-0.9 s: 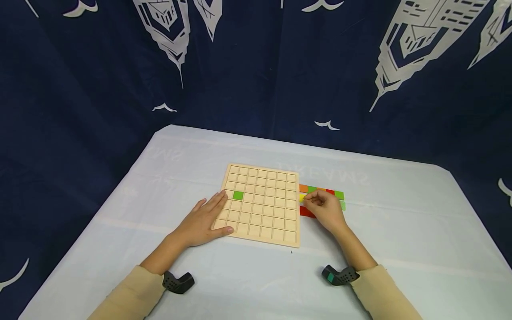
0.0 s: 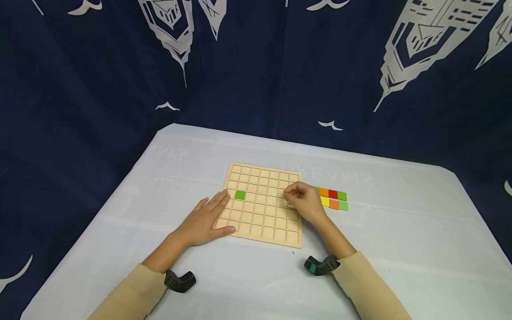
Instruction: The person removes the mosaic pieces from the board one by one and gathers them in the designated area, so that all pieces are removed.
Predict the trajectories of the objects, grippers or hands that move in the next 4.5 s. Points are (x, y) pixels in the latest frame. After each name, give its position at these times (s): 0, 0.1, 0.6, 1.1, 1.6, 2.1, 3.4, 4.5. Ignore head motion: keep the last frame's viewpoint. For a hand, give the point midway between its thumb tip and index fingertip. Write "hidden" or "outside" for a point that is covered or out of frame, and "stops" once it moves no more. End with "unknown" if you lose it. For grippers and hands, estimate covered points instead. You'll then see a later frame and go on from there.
right hand: (290, 194) (287, 194) (277, 193) (268, 192) (259, 192) (252, 192) stops

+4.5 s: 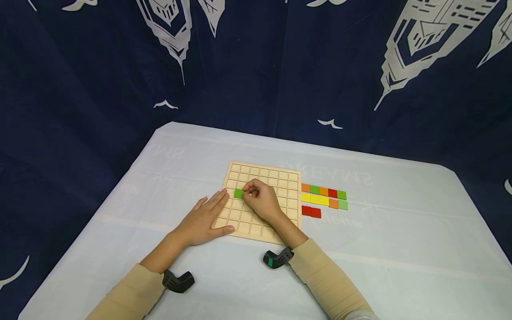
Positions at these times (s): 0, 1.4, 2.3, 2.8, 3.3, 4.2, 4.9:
green square mosaic tile: (239, 194) (251, 196) (275, 198) (286, 201) (294, 202) (313, 206) (324, 208)
right hand: (249, 193) (262, 195) (286, 197) (297, 199) (306, 202) (324, 206) (335, 207)

